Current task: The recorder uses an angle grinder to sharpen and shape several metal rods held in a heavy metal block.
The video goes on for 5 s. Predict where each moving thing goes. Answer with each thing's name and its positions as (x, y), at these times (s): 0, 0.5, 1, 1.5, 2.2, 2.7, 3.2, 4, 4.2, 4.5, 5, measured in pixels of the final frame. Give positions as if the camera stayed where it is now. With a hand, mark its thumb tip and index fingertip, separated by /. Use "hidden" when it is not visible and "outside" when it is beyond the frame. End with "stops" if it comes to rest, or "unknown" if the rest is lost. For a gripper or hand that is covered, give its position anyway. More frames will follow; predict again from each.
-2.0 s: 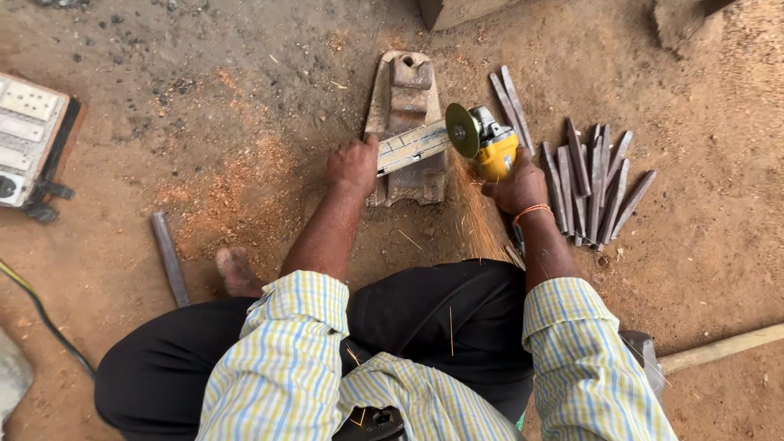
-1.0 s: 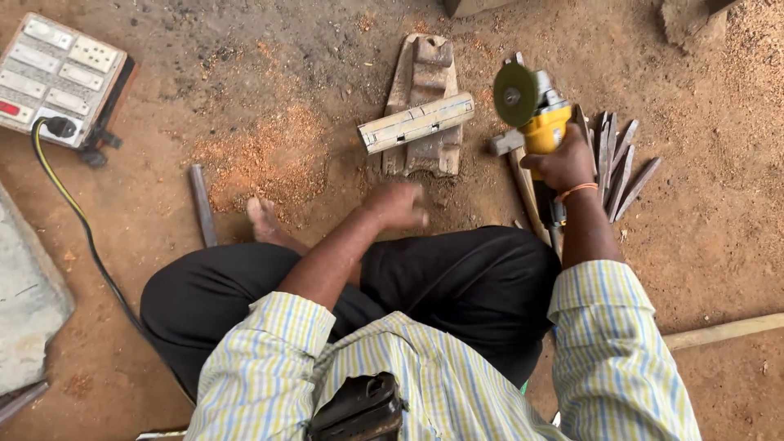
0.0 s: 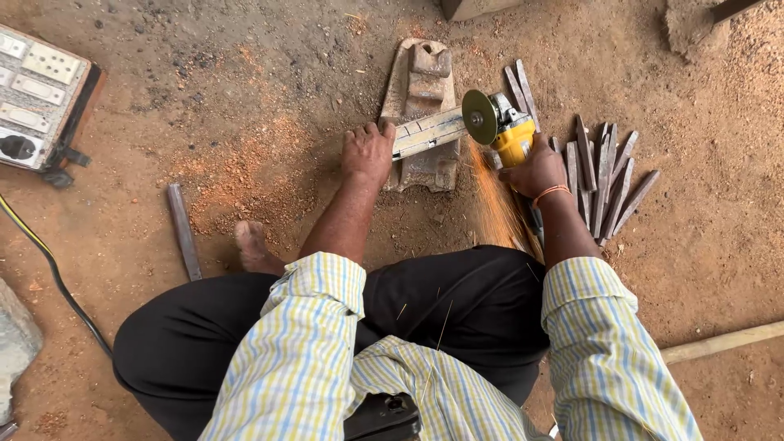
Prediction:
yellow angle grinder: (512, 143) (514, 156) (511, 143) (505, 143) (504, 138) (502, 135) (542, 138) (653, 204) (635, 196) (573, 180) (579, 180)
marked wooden cylinder with square holes: (421, 135) (418, 140) (414, 134) (411, 132) (409, 130) (409, 129) (410, 123) (417, 98) stops
left hand: (375, 150)/(382, 118) (379, 149)/(379, 121) (375, 155)/(373, 121) (369, 155)/(369, 122) (369, 154)/(367, 118) (368, 139)/(371, 105) (409, 159)/(407, 107) (562, 315)/(596, 308) (547, 303)/(580, 297) (495, 302)/(523, 275) (292, 232)/(239, 180)
right hand: (507, 175)/(535, 144) (499, 182)/(538, 146) (493, 176)/(525, 145) (491, 178)/(526, 144) (491, 174)/(525, 140) (486, 167)/(521, 135) (519, 166)/(551, 134) (624, 211)/(601, 188) (609, 201)/(589, 175) (573, 194)/(550, 174) (572, 193)/(545, 177)

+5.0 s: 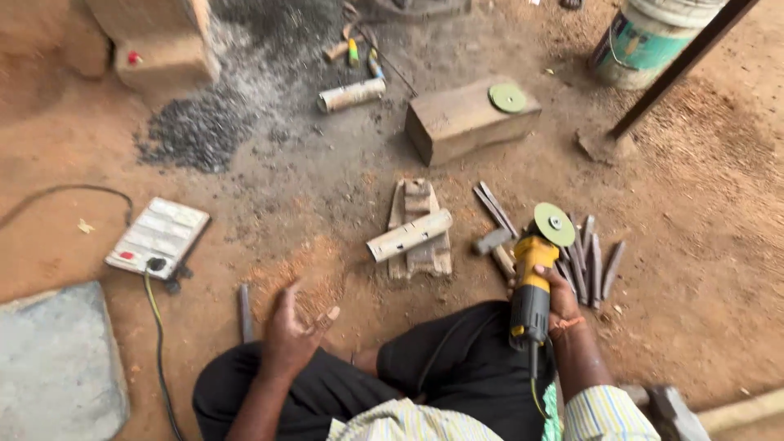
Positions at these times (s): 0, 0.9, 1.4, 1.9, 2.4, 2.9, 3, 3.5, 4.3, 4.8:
yellow angle grinder: (535, 260) (537, 259) (529, 258) (528, 251) (538, 254) (535, 224) (514, 230) (486, 255) stops
marked wooden cylinder with square holes: (410, 235) (410, 235) (410, 235) (410, 235) (410, 235) (410, 248) (410, 252) stops
left hand: (333, 312)/(302, 282) (360, 283)/(350, 277) (503, 356)/(500, 311) (508, 339)/(511, 311) (503, 339)/(515, 307) (400, 290)/(387, 254) (390, 285)/(382, 250) (377, 281)/(378, 266) stops
right hand: (533, 269)/(514, 266) (534, 269)/(519, 267) (525, 268)/(514, 269) (525, 265)/(510, 263) (528, 269)/(517, 268) (521, 251)/(533, 229) (504, 258)/(521, 232) (483, 281)/(503, 250) stops

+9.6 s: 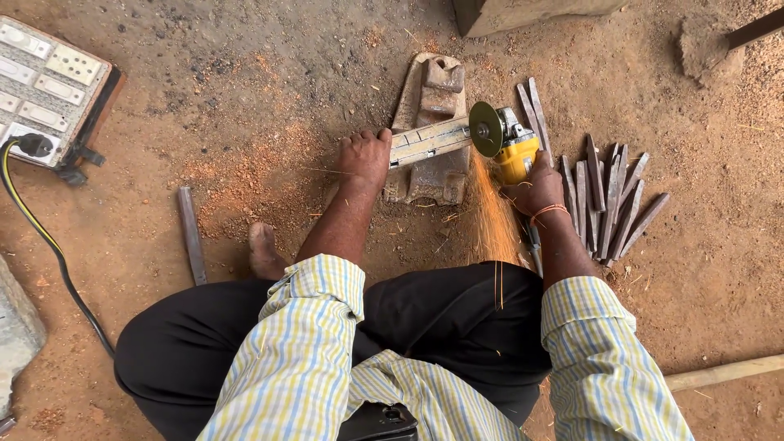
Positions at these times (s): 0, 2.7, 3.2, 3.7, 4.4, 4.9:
marked wooden cylinder with square holes: (421, 145) hidden hidden hidden (440, 77) (442, 79)

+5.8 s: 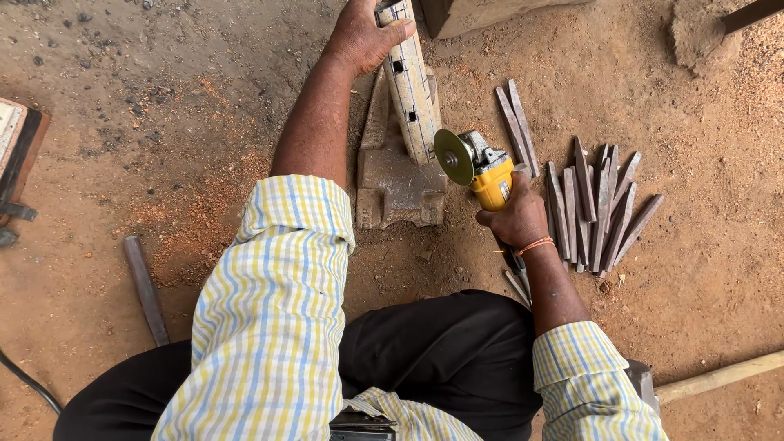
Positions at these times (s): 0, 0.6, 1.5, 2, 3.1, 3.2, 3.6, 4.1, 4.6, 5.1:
yellow angle grinder: (491, 184) (490, 186) (495, 183) (493, 181) (480, 178) (478, 173) (478, 168) (477, 168) (479, 171) (498, 176)
marked wooden cylinder with square holes: (408, 86) (409, 86) (409, 87) (412, 85) (396, 87) (391, 82) (395, 75) (392, 78) (396, 78) (407, 83)
left hand: (411, 28)/outside (412, 31)/outside (408, 27)/(390, 1) (412, 25)/(395, 9) (394, 36)/(378, 0) (389, 30)/outside (396, 21)/outside (393, 21)/outside (394, 21)/outside (406, 32)/(391, 4)
right hand: (479, 219)/(513, 175) (477, 221)/(510, 179) (481, 218)/(520, 173) (478, 217)/(513, 171) (472, 212)/(497, 178) (466, 211)/(492, 173) (464, 205)/(497, 163) (462, 205)/(496, 159) (463, 205)/(498, 163) (477, 207)/(511, 169)

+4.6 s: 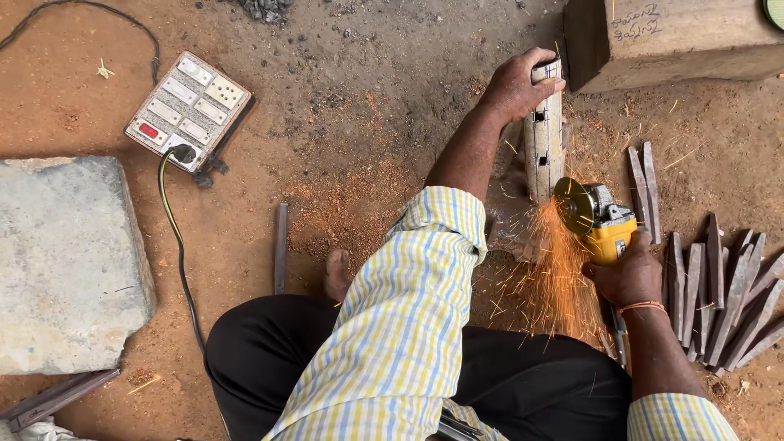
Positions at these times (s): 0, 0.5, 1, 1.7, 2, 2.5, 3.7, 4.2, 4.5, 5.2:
yellow angle grinder: (609, 239) (630, 249) (617, 248) (616, 257) (615, 258) (623, 257) (612, 261) (614, 245) stops
marked wooden cylinder with square holes: (545, 132) (554, 140) (551, 143) (551, 144) (551, 146) (549, 147) (543, 149) (480, 208) (496, 214) (497, 214)
left hand: (560, 84)/(551, 54) (567, 95)/(559, 69) (567, 94)/(551, 76) (565, 97)/(553, 74) (564, 99)/(557, 73) (562, 98)/(551, 73) (556, 105)/(553, 78) (447, 222)/(434, 187) (468, 235)/(448, 206) (469, 236)/(451, 205)
right hand: (582, 268)/(633, 236) (598, 273)/(648, 246) (593, 277)/(648, 243) (592, 286)/(640, 254) (592, 289)/(639, 256) (598, 286)/(649, 250) (594, 292)/(639, 259) (589, 275)/(629, 247) (586, 277)/(629, 250) (589, 278)/(639, 250)

